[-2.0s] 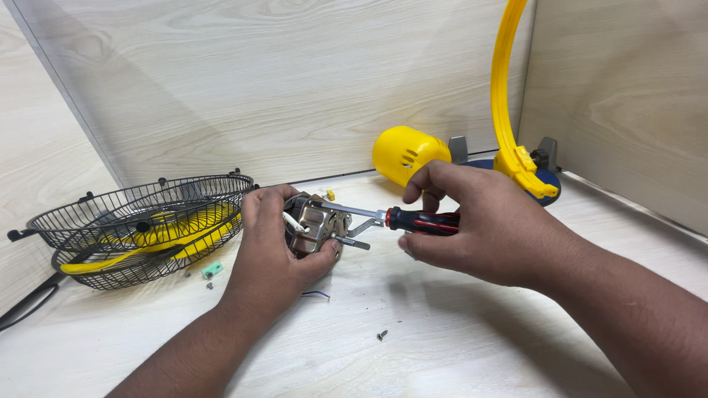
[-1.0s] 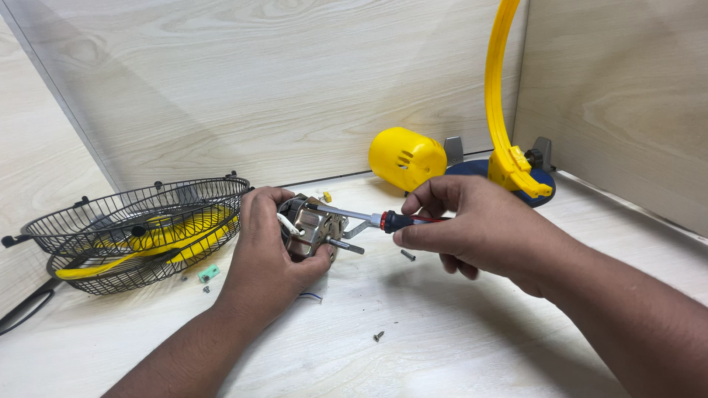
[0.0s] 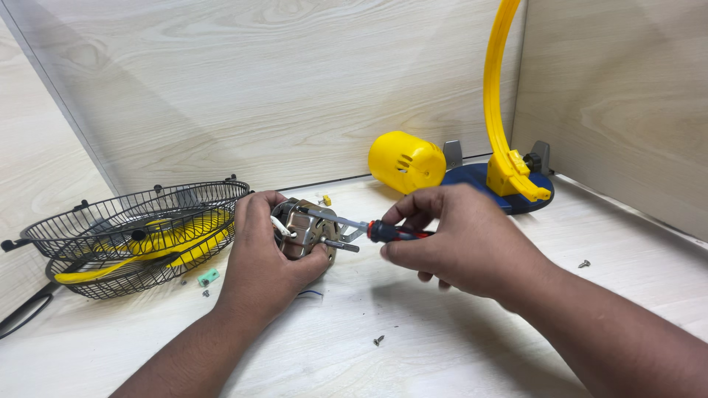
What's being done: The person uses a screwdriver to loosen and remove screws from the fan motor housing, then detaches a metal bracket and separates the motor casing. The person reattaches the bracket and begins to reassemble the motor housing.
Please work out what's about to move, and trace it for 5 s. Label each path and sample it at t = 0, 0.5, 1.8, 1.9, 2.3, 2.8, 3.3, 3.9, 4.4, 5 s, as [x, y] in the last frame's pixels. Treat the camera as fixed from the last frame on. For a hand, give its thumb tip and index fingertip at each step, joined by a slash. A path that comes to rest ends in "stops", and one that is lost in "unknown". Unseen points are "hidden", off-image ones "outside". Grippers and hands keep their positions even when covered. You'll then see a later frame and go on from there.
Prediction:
metal fan motor: [304, 231] [307, 234] [291, 252] stops
left hand: [330, 252]/[283, 202] [325, 256]/[291, 195] [303, 276]/[286, 211] [306, 278]/[286, 213] [304, 276]/[285, 217] [302, 276]/[284, 214] stops
right hand: [392, 253]/[394, 242] [386, 237]/[397, 251] [386, 234]/[397, 238] [396, 242]/[398, 239] [394, 251]/[397, 242] [385, 251]/[390, 242] [387, 248]/[387, 233] [388, 249]/[390, 233] [386, 251]/[388, 234] [394, 250]/[387, 224]

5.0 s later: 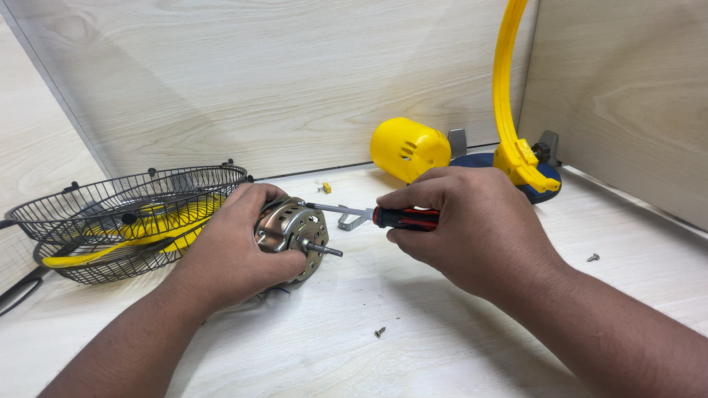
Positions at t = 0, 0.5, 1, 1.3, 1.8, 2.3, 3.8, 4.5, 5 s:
right hand: [398, 240]/[390, 213] [383, 237]/[397, 243] [412, 229]/[417, 223] [394, 244]/[404, 220] [406, 215]/[416, 226] [407, 241]/[417, 235] [401, 234]/[414, 217] [399, 237]/[411, 225] [399, 241]/[414, 217]

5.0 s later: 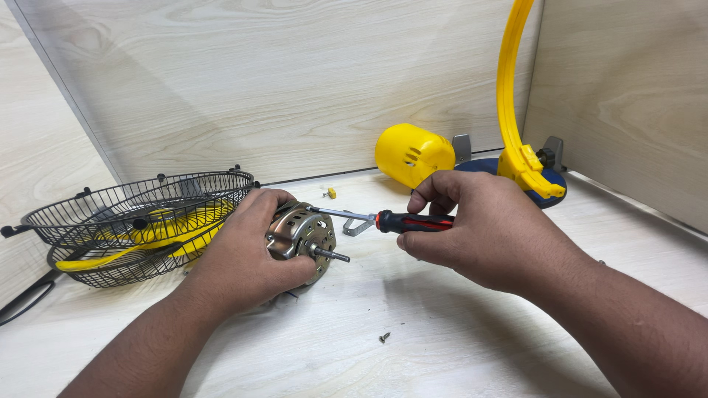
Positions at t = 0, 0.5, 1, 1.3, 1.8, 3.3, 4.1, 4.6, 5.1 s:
right hand: [405, 247]/[420, 223] [402, 224]/[417, 225] [404, 222]/[426, 221] [401, 242]/[421, 209] [405, 213]/[425, 217] [405, 241]/[417, 217] [394, 242]/[410, 228] [406, 252]/[415, 219] [400, 227]/[416, 224]

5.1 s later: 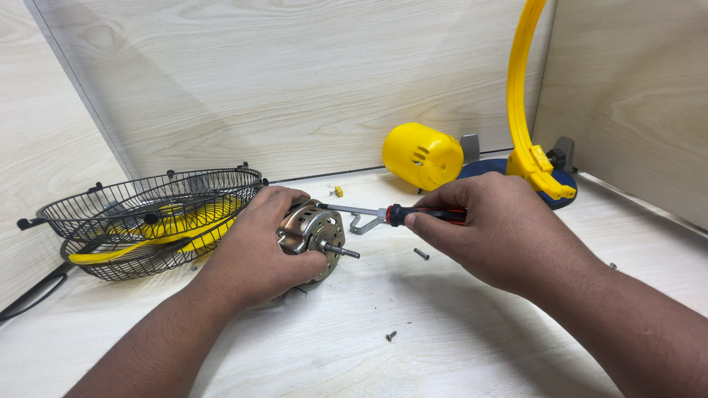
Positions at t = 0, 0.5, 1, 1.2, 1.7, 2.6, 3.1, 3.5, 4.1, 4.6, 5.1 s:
right hand: [410, 225]/[426, 222] [418, 230]/[433, 217] [417, 249]/[431, 220] [414, 234]/[430, 225] [411, 249]/[421, 218] [408, 231]/[433, 238] [402, 243]/[428, 226] [403, 237]/[426, 223] [408, 227]/[434, 223] [420, 239]/[445, 244] [415, 245]/[425, 231]

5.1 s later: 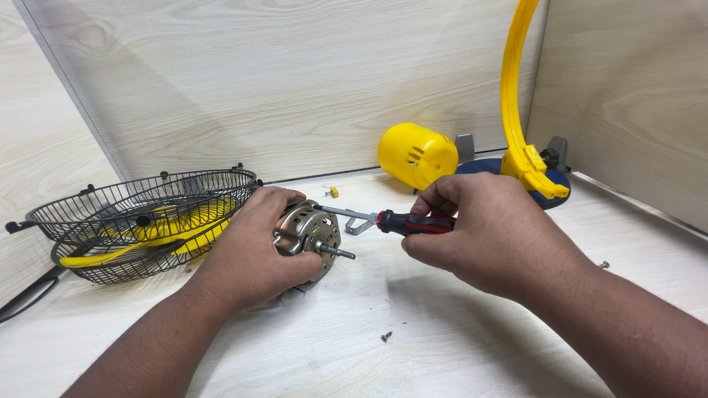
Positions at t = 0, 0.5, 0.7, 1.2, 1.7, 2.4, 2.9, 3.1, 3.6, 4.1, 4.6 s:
right hand: [409, 245]/[419, 231] [408, 255]/[425, 220] [412, 243]/[429, 232] [395, 240]/[412, 218] [403, 256]/[419, 214] [409, 233]/[427, 239] [409, 233]/[432, 236] [410, 231]/[426, 238] [409, 226]/[432, 235] [411, 234]/[429, 237] [404, 242]/[419, 219]

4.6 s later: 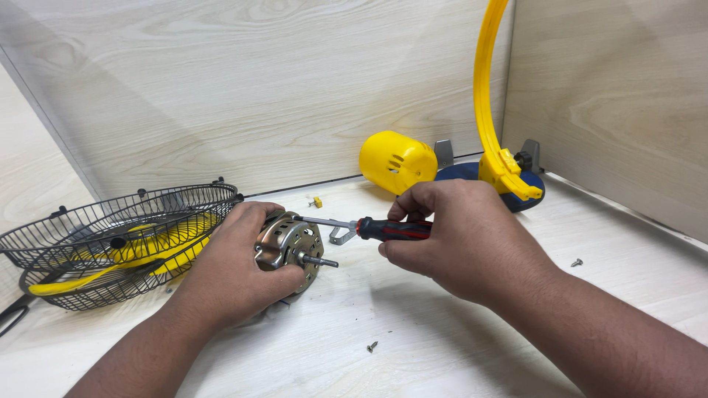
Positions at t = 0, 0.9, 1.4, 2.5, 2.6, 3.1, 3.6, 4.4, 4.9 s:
right hand: [382, 250]/[397, 227] [384, 235]/[401, 233] [377, 253]/[392, 228] [390, 236]/[404, 231] [384, 254]/[402, 207] [388, 240]/[407, 250] [389, 240]/[411, 242] [374, 247]/[393, 244] [368, 235]/[383, 257]

